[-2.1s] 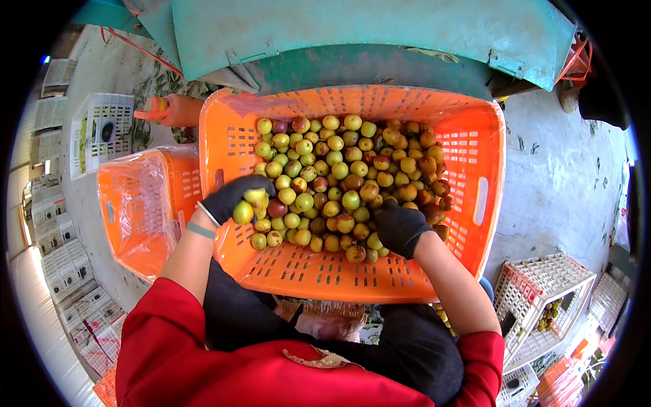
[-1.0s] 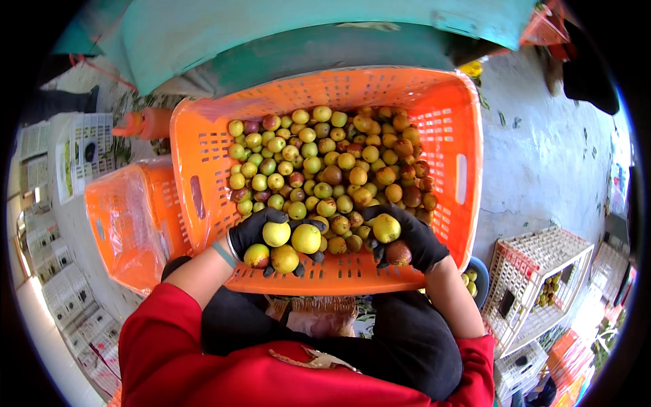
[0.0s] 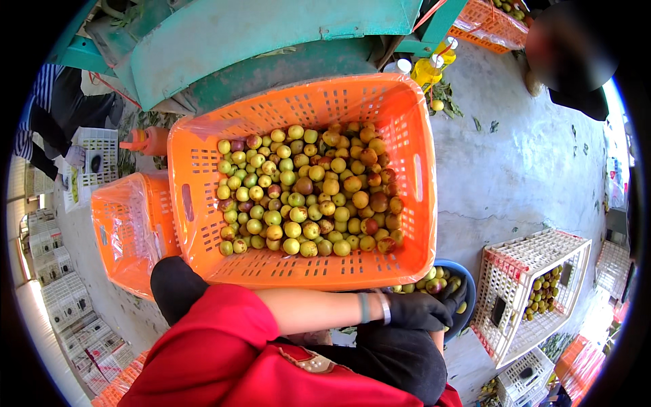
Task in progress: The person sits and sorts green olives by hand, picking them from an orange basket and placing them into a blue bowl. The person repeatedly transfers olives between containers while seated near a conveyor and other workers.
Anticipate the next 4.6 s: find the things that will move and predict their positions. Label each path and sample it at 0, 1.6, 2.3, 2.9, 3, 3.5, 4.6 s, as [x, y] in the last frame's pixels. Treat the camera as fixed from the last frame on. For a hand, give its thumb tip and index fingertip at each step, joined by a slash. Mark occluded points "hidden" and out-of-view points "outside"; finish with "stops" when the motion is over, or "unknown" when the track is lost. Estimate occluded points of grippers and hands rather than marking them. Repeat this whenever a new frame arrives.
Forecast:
handful of green olives: hidden hidden hidden hidden hidden [259, 228] [289, 265]
left hand: [440, 330]/[449, 325] [289, 262]/[295, 250] [239, 192]/[236, 185] [262, 224]/[258, 213] [258, 206]/[254, 195] [256, 229]/[258, 215] [298, 268]/[295, 265]
right hand: [451, 282]/[463, 278] [366, 138]/[373, 128] [347, 243]/[353, 234] [329, 213]/[327, 207] [314, 216]/[305, 206] [360, 257]/[360, 247] [362, 252]/[353, 236]

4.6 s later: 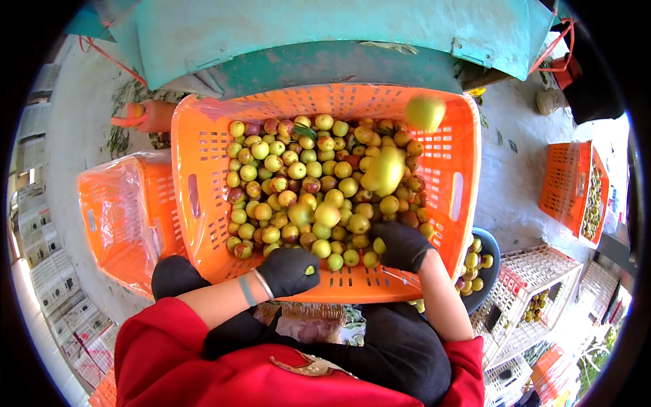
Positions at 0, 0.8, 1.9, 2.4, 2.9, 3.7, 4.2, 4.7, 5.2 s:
handful of green olives: [308, 270] [266, 220] [356, 278] [438, 320] hidden hidden hidden hidden hidden
handful of green olives: [380, 246] [386, 256] [451, 275] [459, 284] hidden hidden hidden hidden hidden
left hand: [318, 274]/[313, 269] [278, 230]/[265, 224] [375, 294]/[374, 288] [441, 311]/[446, 304] [351, 260]/[349, 243] [389, 247]/[385, 228] [405, 198]/[412, 177] [340, 250]/[354, 224] [312, 211]/[329, 193]
right hand: [382, 259]/[374, 241] [376, 264]/[382, 252] [439, 296]/[428, 267] [463, 278]/[475, 274] [488, 267]/[494, 257] [518, 292]/[530, 285] [528, 311]/[533, 313] [414, 253]/[414, 230] [368, 219]/[354, 193]

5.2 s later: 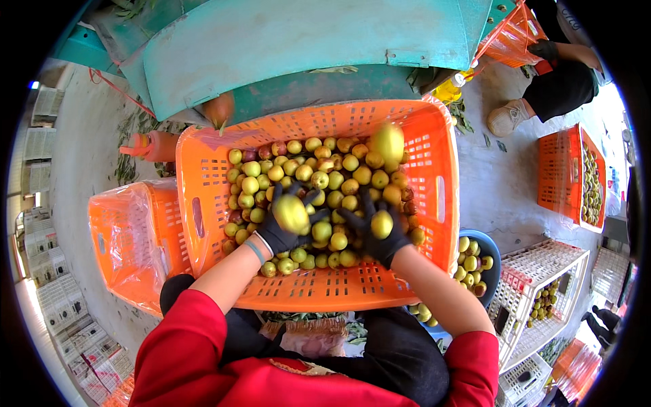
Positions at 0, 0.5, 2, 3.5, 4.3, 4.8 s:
handful of green and blotchy olives: hidden hidden hidden [280, 186] [159, 183] [200, 222]
handful of green olives: hidden hidden hidden [363, 250] [366, 248] [372, 239]
left hand: [308, 229]/[322, 211] [240, 179]/[240, 162] [343, 214]/[342, 192] [293, 193]/[285, 190] [161, 160]/[164, 158] [300, 225]/[303, 214]
right hand: [360, 233]/[344, 208] [385, 197]/[373, 171] [399, 207]/[398, 183] [359, 267]/[368, 250] [364, 265]/[370, 250] [366, 254]/[371, 236]

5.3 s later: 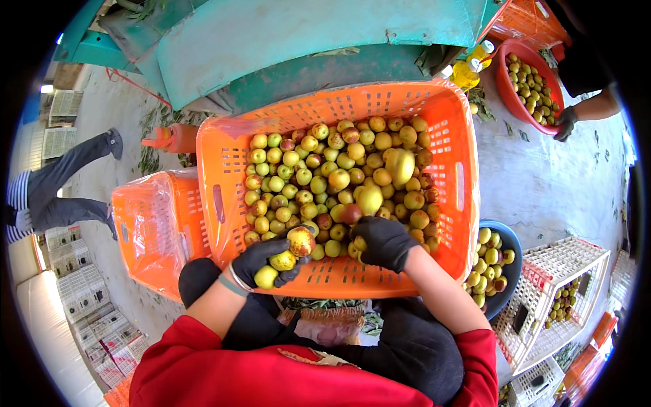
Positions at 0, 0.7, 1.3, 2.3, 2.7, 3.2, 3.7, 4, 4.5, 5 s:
handful of green and blotchy olives: [284, 258] [312, 264] [478, 289] hidden hidden hidden hidden hidden hidden hidden
handful of green olives: [358, 246] [368, 255] [491, 273] hidden hidden hidden hidden hidden hidden hidden
handful of yellow-green olives: hidden hidden hidden hidden hidden [308, 259] [258, 206] [279, 215] [310, 252] [300, 188]
handful of green olives: hidden hidden hidden hidden hidden hidden [395, 224] [393, 234] [406, 216] [407, 209]
left hand: [286, 240]/[308, 234] [314, 240]/[337, 244] [486, 303]/[477, 282] [409, 290]/[417, 248] [337, 195]/[349, 177] [321, 253]/[320, 259] [258, 187]/[267, 185] [289, 214]/[288, 210] [310, 264]/[311, 247] [307, 199]/[300, 180]
right hand: [363, 252]/[357, 235] [375, 270]/[361, 247] [494, 275]/[509, 261] [417, 282]/[423, 252] [556, 296]/[562, 297] [426, 225]/[422, 210] [385, 236]/[393, 212] [385, 245]/[395, 227] [396, 222]/[410, 209] [399, 220]/[406, 197]

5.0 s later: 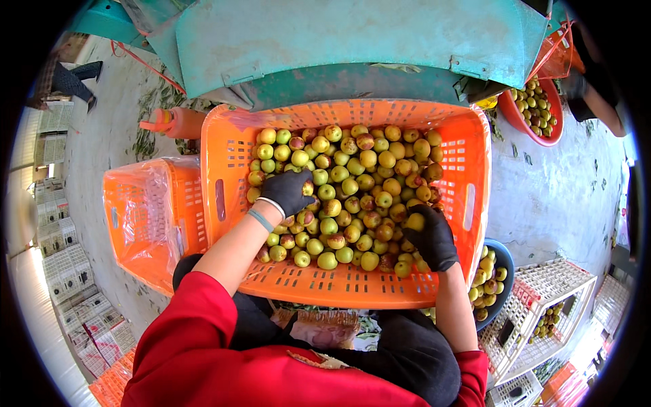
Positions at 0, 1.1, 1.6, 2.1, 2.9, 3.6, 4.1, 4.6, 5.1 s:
handful of yellow-green olives: [307, 188] [394, 308] hidden hidden hidden hidden hidden hidden hidden
handful of green olives: [414, 222] [463, 272] [474, 296] hidden hidden hidden hidden hidden hidden
handful of green and blotchy olives: hidden hidden hidden hidden hidden [281, 218] [274, 223] [297, 246] [298, 254]
left hand: [314, 201]/[308, 180] [422, 290]/[428, 296] [428, 305]/[431, 300] [320, 235]/[318, 208] [263, 187]/[259, 165] [288, 224]/[283, 217] [289, 202]/[304, 211] [321, 256]/[328, 229] [318, 262]/[326, 243]
right hand: [405, 232]/[414, 210] [470, 263]/[458, 248] [481, 288]/[492, 283] [484, 247]/[492, 232] [398, 243]/[406, 239] [433, 208]/[433, 197] [442, 205]/[444, 194] [385, 259]/[383, 237] [426, 212]/[433, 199]

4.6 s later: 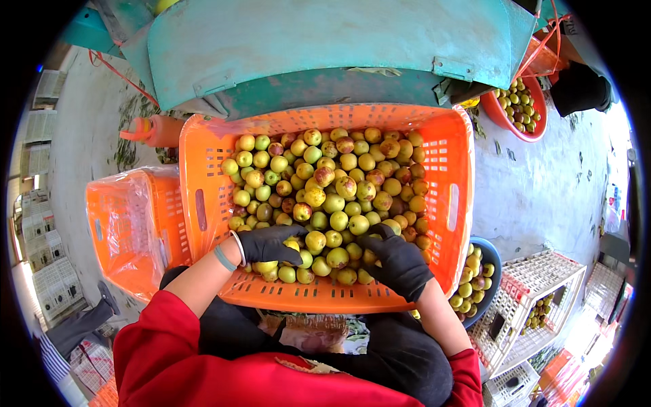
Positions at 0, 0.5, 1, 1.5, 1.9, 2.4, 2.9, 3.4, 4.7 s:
handful of green and blotchy olives: [279, 254] [280, 262] [282, 267] [239, 219] [388, 298] hidden hidden hidden hidden
left hand: [304, 263]/[309, 234] [301, 269]/[308, 249] [304, 272]/[317, 248] [239, 207]/[261, 191] [405, 271]/[420, 279] [431, 316]/[443, 306] [304, 263]/[291, 248] [251, 226]/[255, 224] [250, 207]/[245, 209]
right hand: [368, 262]/[365, 240] [408, 213]/[415, 199] [371, 252]/[379, 218] [375, 257]/[374, 228] [463, 259]/[454, 256] [460, 283]/[476, 274] [471, 254]/[476, 241] [385, 240]/[386, 217] [396, 236]/[391, 215]

